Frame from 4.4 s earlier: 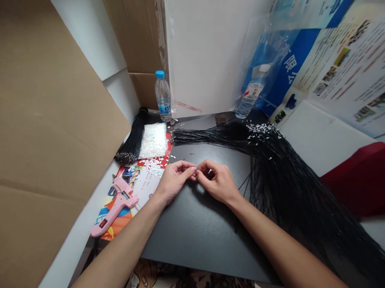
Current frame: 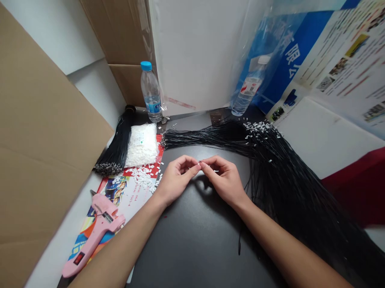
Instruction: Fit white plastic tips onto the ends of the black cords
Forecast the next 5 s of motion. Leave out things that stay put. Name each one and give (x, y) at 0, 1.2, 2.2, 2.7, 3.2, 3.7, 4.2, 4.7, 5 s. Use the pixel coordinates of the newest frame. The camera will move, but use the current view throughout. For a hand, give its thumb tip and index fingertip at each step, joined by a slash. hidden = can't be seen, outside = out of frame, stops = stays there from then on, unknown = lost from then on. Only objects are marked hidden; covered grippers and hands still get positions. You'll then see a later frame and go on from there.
right hand: (200, 164)/(199, 167) (198, 167)/(198, 172) (204, 171)/(199, 171) (205, 171)/(195, 171) (207, 172)/(198, 173) (209, 172)/(199, 172) (209, 169)/(199, 172) (204, 169)/(202, 173) (201, 169)/(201, 173)

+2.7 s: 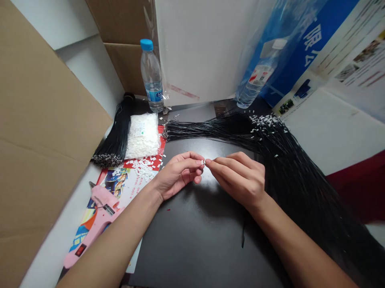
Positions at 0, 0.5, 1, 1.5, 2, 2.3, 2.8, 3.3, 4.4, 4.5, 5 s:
thin black cord: (205, 162) (205, 163) (206, 163) (205, 162) (204, 162) (203, 162) (201, 163) (205, 159) (205, 158) (206, 159) (223, 148)
small white plastic tip: (203, 162) (203, 162) (204, 162) (204, 161) (202, 161) (201, 160) (200, 160) (203, 159) (202, 157) (203, 158) (218, 145)
left hand: (206, 164)/(202, 163) (206, 165)/(202, 164) (206, 165)/(202, 163) (207, 163)/(203, 161) (206, 161)/(201, 161) (205, 161)/(200, 160) (204, 159)/(200, 159) (206, 159)/(201, 158) (206, 158)/(200, 156) (206, 157)/(201, 156) (195, 161)/(195, 157)
right hand: (212, 165)/(201, 165) (214, 166)/(205, 167) (216, 167)/(206, 166) (217, 163)/(206, 166) (211, 163)/(209, 167) (208, 163)/(207, 167) (206, 165)/(205, 171) (208, 163)/(206, 163) (208, 163)/(206, 162) (210, 163)/(208, 165) (225, 151)/(223, 153)

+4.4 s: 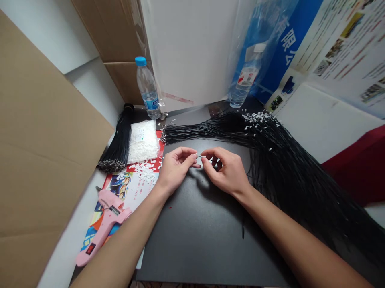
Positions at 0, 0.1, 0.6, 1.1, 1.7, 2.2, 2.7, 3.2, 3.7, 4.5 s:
thin black cord: (200, 156) (201, 156) (216, 145) hidden hidden hidden hidden hidden hidden hidden
small white plastic tip: (198, 155) (199, 155) (211, 143) hidden hidden hidden hidden hidden hidden hidden
thin black cord: hidden hidden hidden hidden hidden hidden hidden (177, 112) (188, 74) (195, 154)
small white plastic tip: hidden hidden hidden hidden hidden hidden hidden (169, 141) (176, 142) (189, 153)
left hand: (201, 155)/(196, 154) (200, 155)/(196, 154) (192, 160)/(192, 156) (156, 157)/(162, 154) (162, 156)/(165, 157) (165, 152)/(167, 154) (177, 153)/(179, 155) (174, 138)/(169, 142) (181, 141)/(177, 139) (192, 153)/(190, 152)
right hand: (203, 160)/(202, 159) (205, 159)/(204, 162) (218, 148)/(217, 149) unknown

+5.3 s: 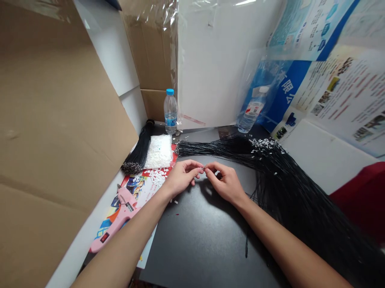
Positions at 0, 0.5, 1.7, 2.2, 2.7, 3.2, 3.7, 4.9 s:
right hand: (205, 169)/(202, 174) (204, 171)/(203, 176) (203, 172)/(203, 177) (204, 172)/(203, 178) (204, 173)/(204, 179) (204, 174)/(204, 179) (204, 175)/(205, 182) (202, 173)/(201, 175)

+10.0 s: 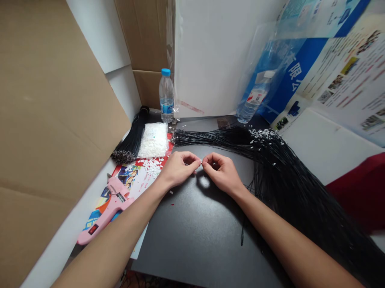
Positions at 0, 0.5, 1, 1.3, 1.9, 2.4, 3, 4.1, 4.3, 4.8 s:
left hand: (201, 162)/(201, 165) (200, 162)/(199, 166) (201, 160)/(202, 162) (201, 160)/(204, 158) (200, 159)/(200, 162) (199, 161)/(202, 161) (201, 161)/(203, 160) (200, 159)/(203, 155) (200, 159)/(202, 158) (199, 160)/(200, 162)

